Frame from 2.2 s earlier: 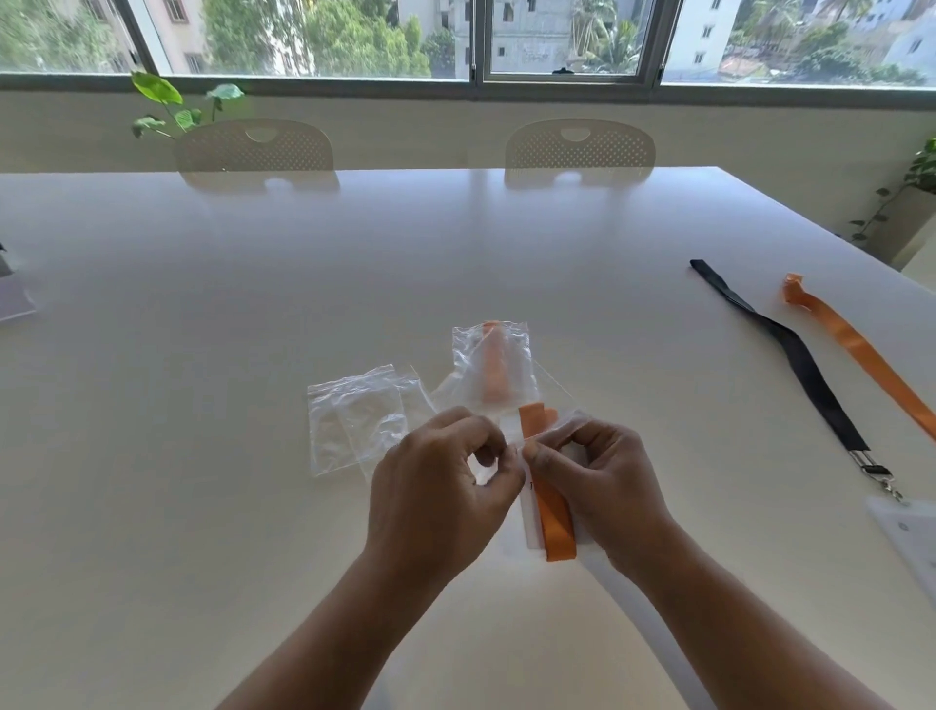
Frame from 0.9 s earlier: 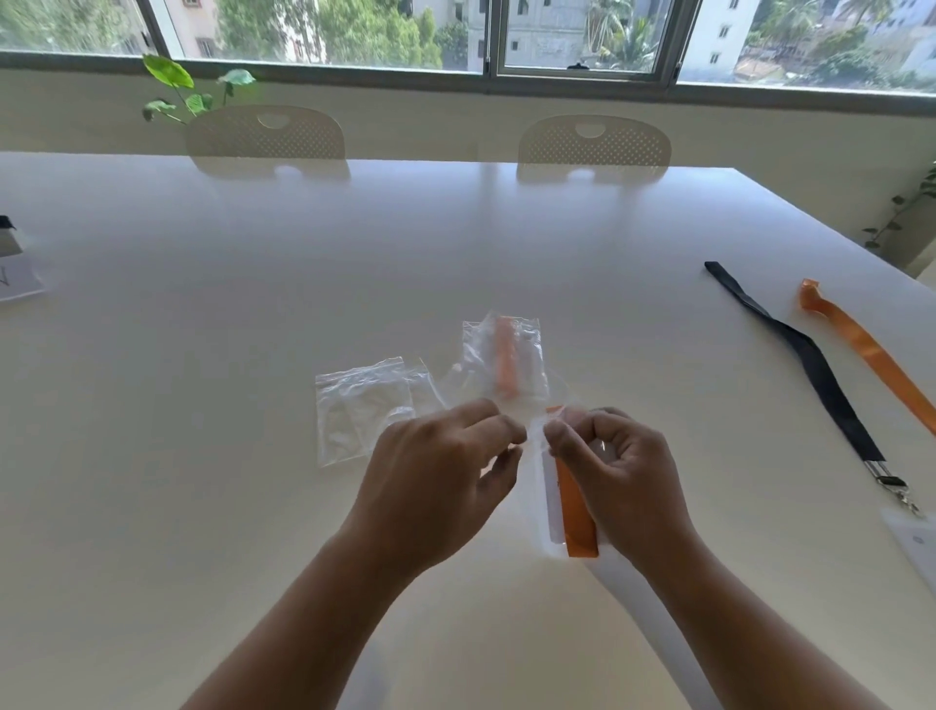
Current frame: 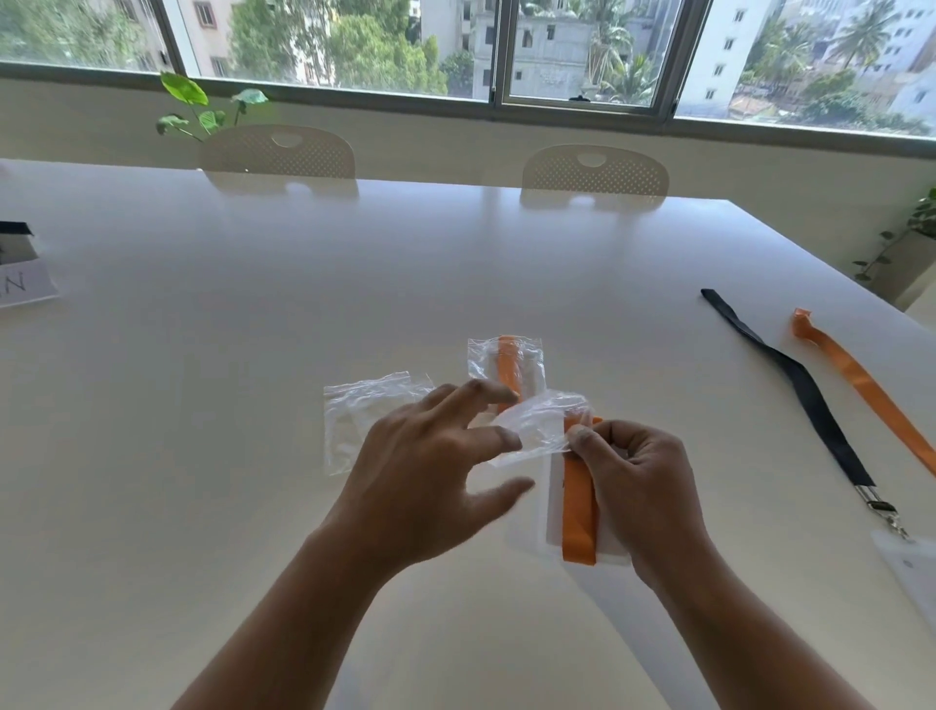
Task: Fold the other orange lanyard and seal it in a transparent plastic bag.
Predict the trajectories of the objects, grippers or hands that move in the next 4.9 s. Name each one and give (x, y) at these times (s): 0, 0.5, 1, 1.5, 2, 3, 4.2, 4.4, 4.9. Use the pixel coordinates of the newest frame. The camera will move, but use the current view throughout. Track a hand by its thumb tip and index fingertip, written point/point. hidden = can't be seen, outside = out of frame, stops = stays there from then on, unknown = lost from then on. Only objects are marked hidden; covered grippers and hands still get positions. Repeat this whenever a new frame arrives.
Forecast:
orange lanyard with badge: (579, 495) (597, 420) (579, 322) (562, 351) (550, 374) (508, 473) (526, 463) (538, 478) (530, 481)
clear zip bag: (529, 427) (512, 410) (531, 440) (541, 491) (529, 491) (520, 479) (529, 466) (541, 478) (536, 483)
left hand: (527, 475)/(515, 449) (477, 405)/(482, 406) (491, 416)/(494, 426) (506, 389)/(501, 383) (528, 411)/(545, 425) (501, 403)/(517, 417) (505, 404)/(510, 411) (515, 413)/(525, 425) (505, 411)/(507, 438)
right hand: (573, 425)/(568, 452) (603, 404)/(604, 369) (586, 307)/(614, 229) (567, 330)/(582, 281) (554, 352)/(563, 294) (511, 406)/(498, 385) (581, 419)/(555, 424) (581, 411)/(560, 418) (585, 423)/(585, 434)

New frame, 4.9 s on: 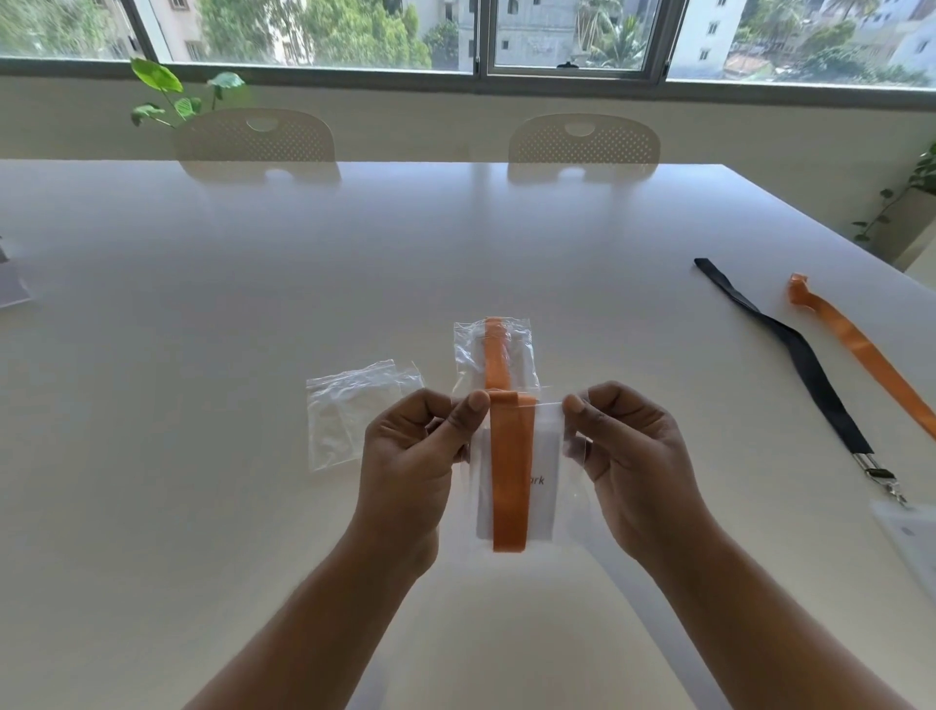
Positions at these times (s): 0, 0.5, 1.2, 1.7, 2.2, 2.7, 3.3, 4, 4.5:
orange lanyard with badge: (513, 470) (514, 466) (513, 466) (525, 484) (503, 463) (492, 434) (574, 362) (557, 364) (562, 363)
clear zip bag: (519, 471) (517, 468) (516, 466) (527, 485) (508, 462) (500, 430) (582, 359) (566, 362) (574, 365)
left hand: (483, 398)/(487, 426) (487, 400)/(496, 414) (480, 403)/(471, 426) (507, 420)/(508, 426) (469, 397)/(472, 417) (435, 367)/(454, 393) (464, 428)/(420, 382) (467, 432)/(425, 382) (543, 458)/(511, 396)
right hand: (569, 407)/(570, 418) (572, 401)/(557, 414) (565, 405)/(546, 411) (559, 413)/(555, 426) (543, 419)/(519, 414) (547, 443)/(527, 430) (601, 383)/(597, 358) (568, 389)/(581, 355) (629, 407)/(633, 379)

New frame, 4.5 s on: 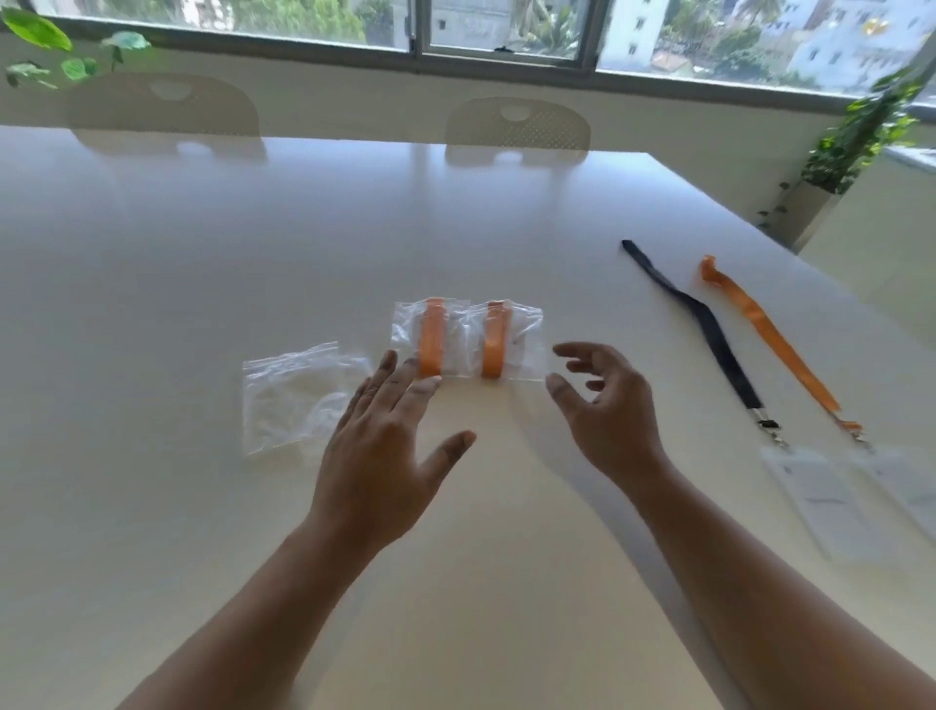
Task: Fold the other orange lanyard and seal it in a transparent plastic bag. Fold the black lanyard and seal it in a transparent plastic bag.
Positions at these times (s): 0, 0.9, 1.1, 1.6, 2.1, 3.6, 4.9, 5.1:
black lanyard with badge: (737, 378) (764, 382) (765, 395) (670, 414) (513, 370) (380, 337) (455, 373) (454, 368)
left hand: (470, 428)/(440, 372) (649, 453)/(609, 395) (645, 449)/(607, 400) (658, 478)/(616, 425) (482, 377)/(499, 360) (360, 352)/(356, 334) (424, 377)/(444, 343) (425, 373)/(442, 343)
right hand: (551, 376)/(554, 351) (761, 471)/(784, 419) (747, 463)/(764, 408) (628, 395)/(662, 331) (602, 293)/(539, 283) (409, 432)/(402, 453) (496, 266)/(465, 248) (511, 279)/(456, 263)

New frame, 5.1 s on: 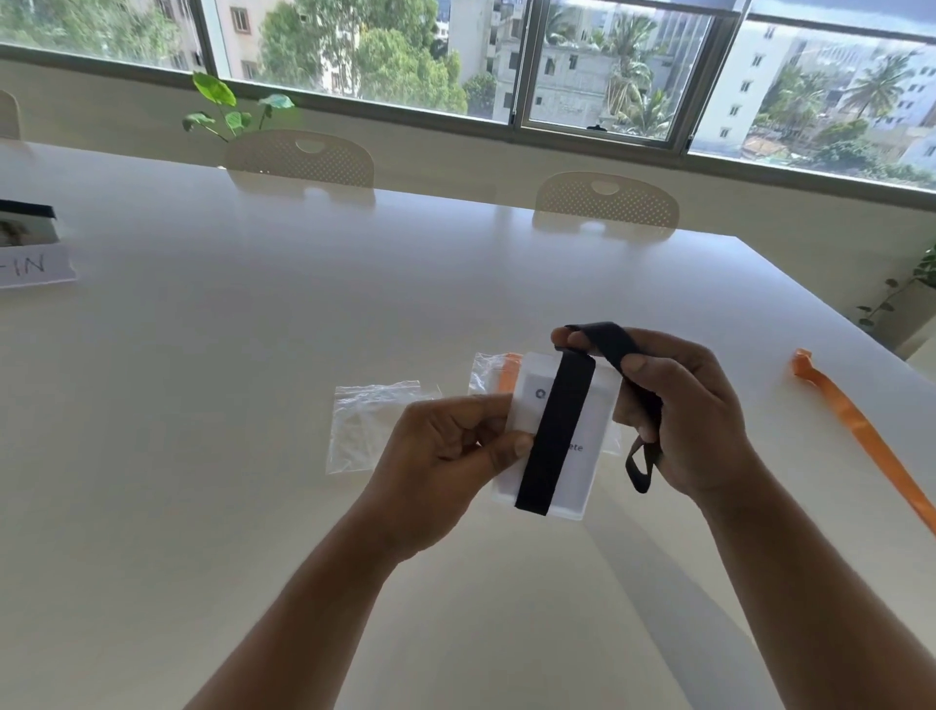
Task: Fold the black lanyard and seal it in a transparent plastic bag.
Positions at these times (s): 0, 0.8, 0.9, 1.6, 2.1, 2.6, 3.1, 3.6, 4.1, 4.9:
black lanyard with badge: (557, 433) (558, 438) (558, 435) (484, 387) (483, 390) (535, 428) (522, 472) (535, 488) stops
clear zip bag: (370, 425) (370, 425) (370, 425) (370, 425) (370, 425) (370, 425) (370, 425) (385, 420) (387, 422) (418, 417)
left hand: (526, 432)/(545, 407) (526, 435)/(542, 411) (526, 433)/(544, 409) (466, 396)/(469, 376) (458, 398)/(469, 391) (514, 422)/(521, 408) (509, 425)/(511, 433) (388, 405)/(367, 394) (395, 422)/(356, 402) (419, 395)/(403, 368)
right hand: (621, 357)/(571, 335) (546, 419)/(538, 390) (548, 429)/(531, 390) (494, 465)/(488, 476) (526, 454)/(510, 466) (557, 411)/(527, 410) (513, 491)/(510, 415) (530, 483)/(521, 424) (531, 475)/(512, 470) (534, 473)/(515, 471)

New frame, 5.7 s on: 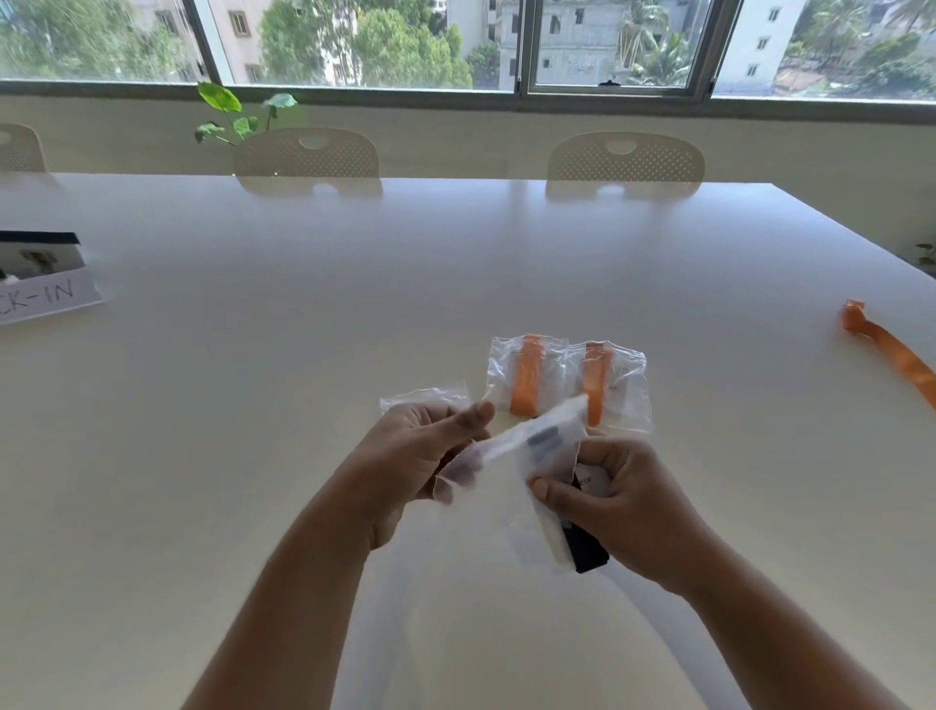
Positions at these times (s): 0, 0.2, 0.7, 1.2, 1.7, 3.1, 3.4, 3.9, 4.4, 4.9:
black lanyard with badge: (573, 505) (571, 498) (608, 471) (601, 475) (601, 480) (589, 485) (577, 495) (582, 480) (592, 471) (591, 474)
clear zip bag: (509, 444) (494, 432) (546, 425) (586, 401) (579, 410) (571, 415) (532, 428) (538, 440) stops
left hand: (492, 403)/(491, 442) (467, 400)/(456, 382) (494, 393)/(486, 389) (538, 425)/(538, 431) (567, 460)/(560, 434) (559, 456)/(543, 467) (542, 450)/(550, 458) (558, 459)/(544, 484) (563, 457)/(564, 474) (560, 456)/(547, 489)
right hand: (529, 484)/(533, 490) (532, 486)/(535, 490) (582, 423)/(572, 442) (593, 418)/(558, 432) (574, 435)/(574, 450) (563, 453)/(564, 471) (537, 462)/(543, 485) (556, 449)/(559, 480) (565, 447)/(571, 471) (564, 456)/(567, 472)

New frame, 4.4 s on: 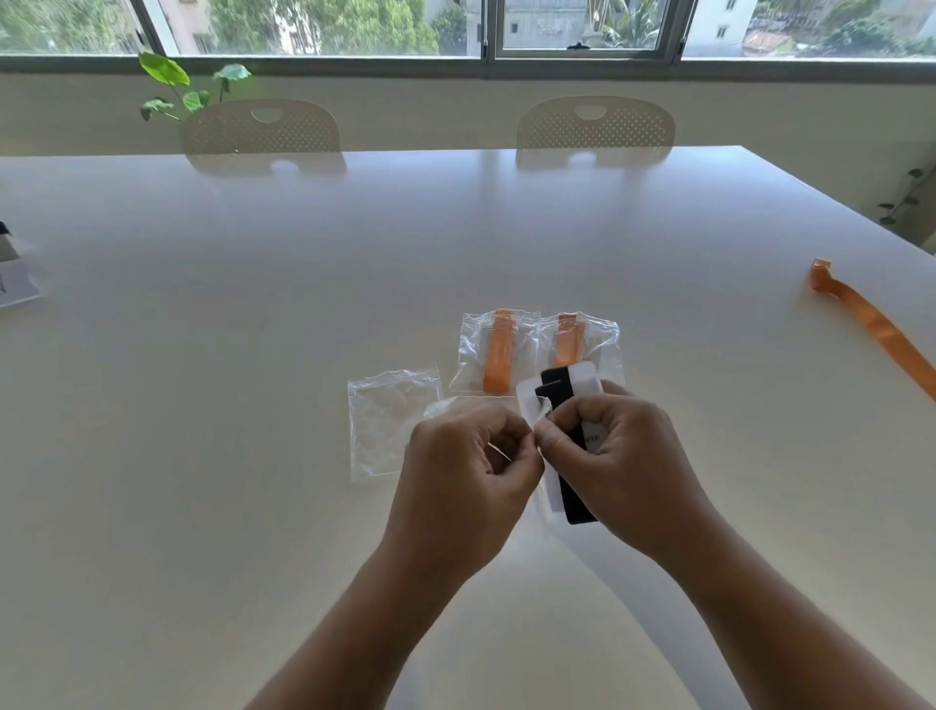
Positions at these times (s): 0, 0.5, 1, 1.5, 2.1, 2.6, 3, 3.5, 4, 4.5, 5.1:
black lanyard with badge: (565, 447) (564, 449) (579, 463) (574, 474) (581, 466) (583, 469) (586, 467) (568, 460) (583, 436) (575, 443) (565, 451)
clear zip bag: (497, 414) (499, 415) (556, 473) (531, 461) (541, 463) (545, 471) (551, 472) (533, 454) (508, 406) (503, 409) (478, 425)
left hand: (534, 434)/(536, 451) (531, 433)/(518, 468) (551, 432)/(565, 454) (527, 425)/(540, 430) (543, 426)/(552, 436) (545, 433)/(564, 439) (545, 434)/(570, 439) (533, 422)/(545, 430) (530, 438)/(539, 410) (555, 450)/(545, 425) (522, 452)/(508, 475)
right hand: (536, 423)/(543, 447) (536, 432)/(539, 449) (561, 437)/(577, 457) (522, 440)/(540, 464) (553, 419)/(543, 459) (561, 425)/(568, 466) (564, 428)/(574, 468) (535, 421)/(546, 464) (533, 424)/(559, 436) (530, 425)/(537, 430) (531, 446)/(543, 459)

